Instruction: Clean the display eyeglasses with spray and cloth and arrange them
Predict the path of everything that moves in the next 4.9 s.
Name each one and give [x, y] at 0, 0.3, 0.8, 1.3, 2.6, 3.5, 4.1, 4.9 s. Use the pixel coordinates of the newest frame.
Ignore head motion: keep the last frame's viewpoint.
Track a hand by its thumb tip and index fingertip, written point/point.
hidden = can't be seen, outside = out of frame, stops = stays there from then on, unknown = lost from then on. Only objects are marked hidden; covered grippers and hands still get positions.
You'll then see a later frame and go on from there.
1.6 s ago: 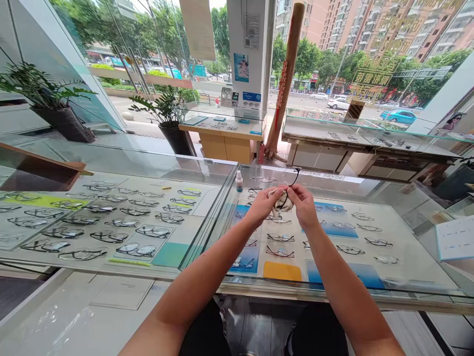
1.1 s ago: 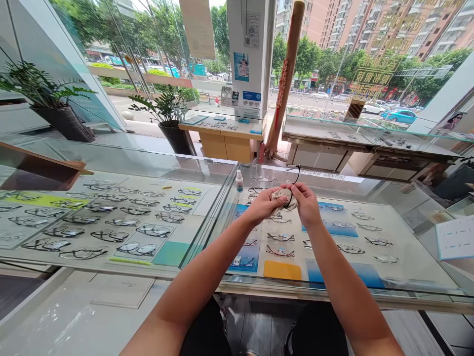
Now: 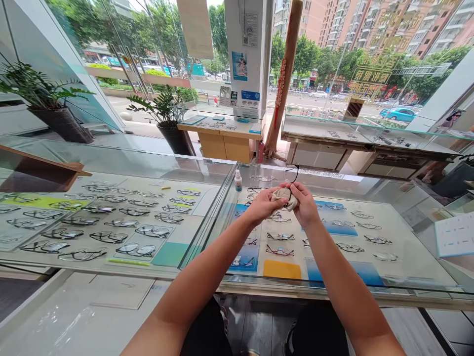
black half-rim eyeglasses: [290, 192] [285, 191] [286, 191] [298, 187] [317, 182] [284, 187] [280, 178] [275, 178]
beige cleaning cloth: [284, 198] [283, 204] [283, 203] [283, 198] [298, 242] [302, 252] stops
left hand: [290, 201]/[291, 191] [286, 189]/[288, 187] [288, 192]/[289, 189] [282, 185]/[285, 195] [313, 227]/[313, 228] [288, 198]/[283, 175] [275, 182]/[259, 169] [272, 180]/[254, 167]
right hand: [291, 185]/[288, 188] [286, 188]/[284, 189] [288, 186]/[285, 188] [302, 182]/[299, 182] [319, 179]/[316, 181] [295, 194]/[295, 200] [303, 185]/[309, 177] [287, 189]/[298, 175]

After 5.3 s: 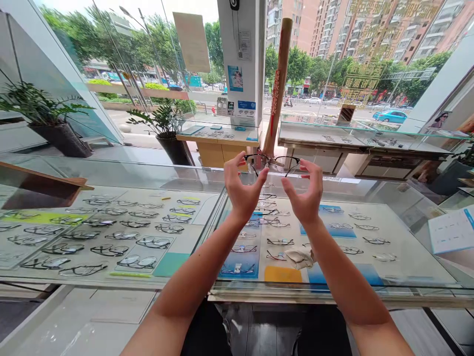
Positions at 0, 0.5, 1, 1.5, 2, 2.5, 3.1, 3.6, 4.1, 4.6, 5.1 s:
black half-rim eyeglasses: [272, 164] [278, 136] [276, 139] [281, 140] [285, 141] [283, 144] [283, 145] [283, 145] [276, 154] [281, 162] [281, 150]
left hand: [267, 168]/[245, 154] [271, 144]/[248, 123] [275, 146]/[247, 123] [274, 148]/[253, 129] [275, 149]/[258, 135] [278, 156]/[250, 130] [278, 157]/[251, 130] [277, 154]/[256, 129] [280, 164]/[274, 140] [277, 168]/[275, 136] [286, 161]/[284, 164]
right hand: [283, 179]/[299, 162] [291, 152]/[312, 131] [291, 154]/[308, 136] [292, 154]/[312, 134] [294, 155]/[316, 131] [320, 140]/[314, 137] [321, 139]/[310, 140] [318, 141]/[306, 137] [289, 161]/[289, 161] [282, 166]/[282, 167] [285, 158]/[283, 160]

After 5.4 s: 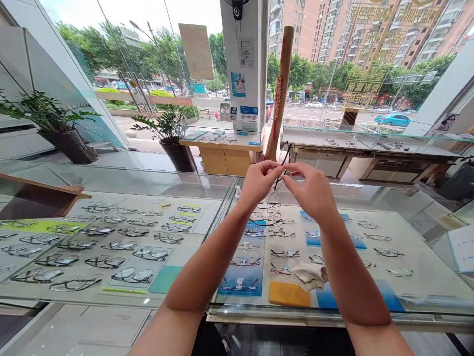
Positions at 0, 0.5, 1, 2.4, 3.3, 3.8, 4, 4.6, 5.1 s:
black half-rim eyeglasses: [282, 168] [272, 196] [269, 200] hidden hidden hidden hidden [266, 203] [266, 203]
thin metal-frame eyeglasses: hidden hidden [270, 192] [287, 171] [281, 195] [277, 199] [276, 198] [272, 193] [272, 195]
left hand: [285, 167]/[283, 171] [267, 193]/[268, 194] [264, 197]/[265, 199] [274, 178]/[286, 174] [276, 208]/[284, 199] [276, 204]/[275, 204] [276, 204]/[275, 205] [267, 200]/[266, 203] [272, 200]/[270, 203]
right hand: [285, 176]/[282, 171] [294, 175]/[314, 197] [292, 177]/[310, 203] [292, 185]/[301, 197] [279, 202]/[281, 201] [278, 207]/[281, 208] [277, 207]/[280, 208] [296, 197]/[296, 199] [303, 193]/[306, 192]

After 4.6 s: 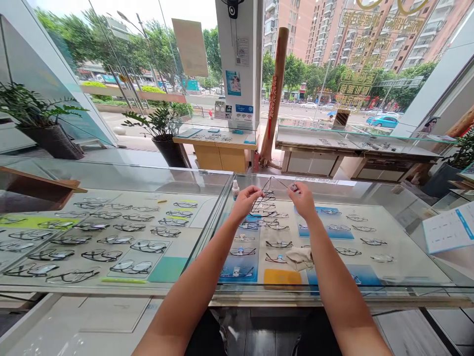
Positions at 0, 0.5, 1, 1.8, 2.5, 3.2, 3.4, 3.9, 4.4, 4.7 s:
thin metal-frame eyeglasses: [267, 188] [267, 189] [276, 191] [258, 189] [272, 190] [282, 189] [283, 190] [285, 189] [275, 195] [270, 197]
small spray bottle: [236, 189] [236, 189] [236, 189] [236, 189] [236, 189] [236, 187] [236, 188] [242, 189] [250, 192] [253, 195]
left hand: [263, 192]/[262, 195] [266, 191]/[265, 195] [273, 196]/[271, 198] [258, 185]/[257, 187] [270, 195]/[267, 197] [242, 191]/[235, 182] [241, 192]/[239, 188] [240, 177]/[248, 188] [250, 180]/[255, 201] [254, 182]/[256, 203]
right hand: [289, 190]/[289, 191] [295, 185]/[298, 184] [276, 193]/[278, 198] [286, 187]/[292, 186] [265, 199]/[264, 193] [277, 193]/[270, 193] [275, 194]/[270, 193] [279, 190]/[274, 195] [268, 196]/[263, 202] [265, 198]/[260, 205]

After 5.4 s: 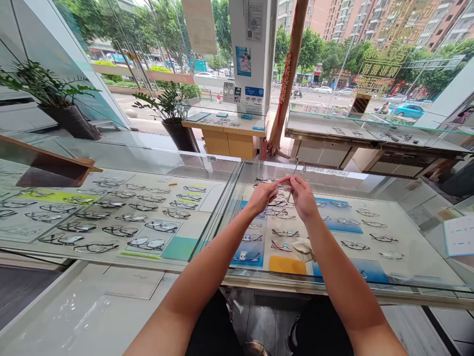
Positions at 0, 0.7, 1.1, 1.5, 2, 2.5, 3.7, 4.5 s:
thin metal-frame eyeglasses: [293, 180] [300, 175] [304, 172] [311, 170] [314, 169] [313, 170] [287, 186] [306, 184]
beige cleaning cloth: [303, 247] [303, 247] [303, 247] [303, 247] [310, 247] [299, 229] [266, 184] [286, 193]
small spray bottle: [273, 188] [237, 174] [240, 175] stops
left hand: [278, 181]/[273, 199] [241, 178]/[240, 175] [244, 182]/[242, 177] [254, 176]/[247, 164] [306, 246]/[317, 242] [304, 230]/[306, 219] [257, 167]/[266, 174] [278, 183]/[276, 185]
right hand: [291, 177]/[282, 183] [298, 174]/[290, 178] [304, 171]/[296, 177] [312, 168]/[303, 173] [313, 167]/[307, 172] [313, 168]/[307, 172] [294, 185]/[289, 193] [311, 180]/[309, 187]

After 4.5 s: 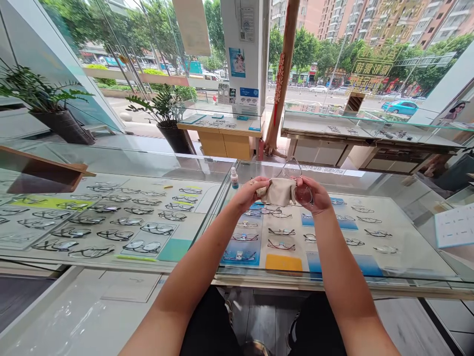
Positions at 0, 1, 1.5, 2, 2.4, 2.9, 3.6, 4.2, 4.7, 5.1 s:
thin metal-frame eyeglasses: [297, 182] [299, 184] [291, 182] [282, 188] [278, 188] [276, 187] stops
beige cleaning cloth: [279, 192] [280, 205] [264, 192] [269, 189] [268, 186] [268, 180] stops
left hand: [270, 183]/[269, 185] [271, 208]/[269, 213] [260, 184]/[266, 185] [271, 185]/[263, 181] [270, 181]/[254, 183] [273, 180]/[268, 177] [272, 181]/[271, 188] [270, 180]/[269, 181] stops
right hand: [302, 178]/[301, 185] [304, 181]/[303, 189] [297, 179]/[295, 188] [286, 189]/[281, 196] [280, 193]/[277, 200] [275, 191]/[273, 198] [271, 193]/[268, 199] [269, 194]/[267, 198] [270, 191]/[268, 195] [274, 187]/[272, 193]

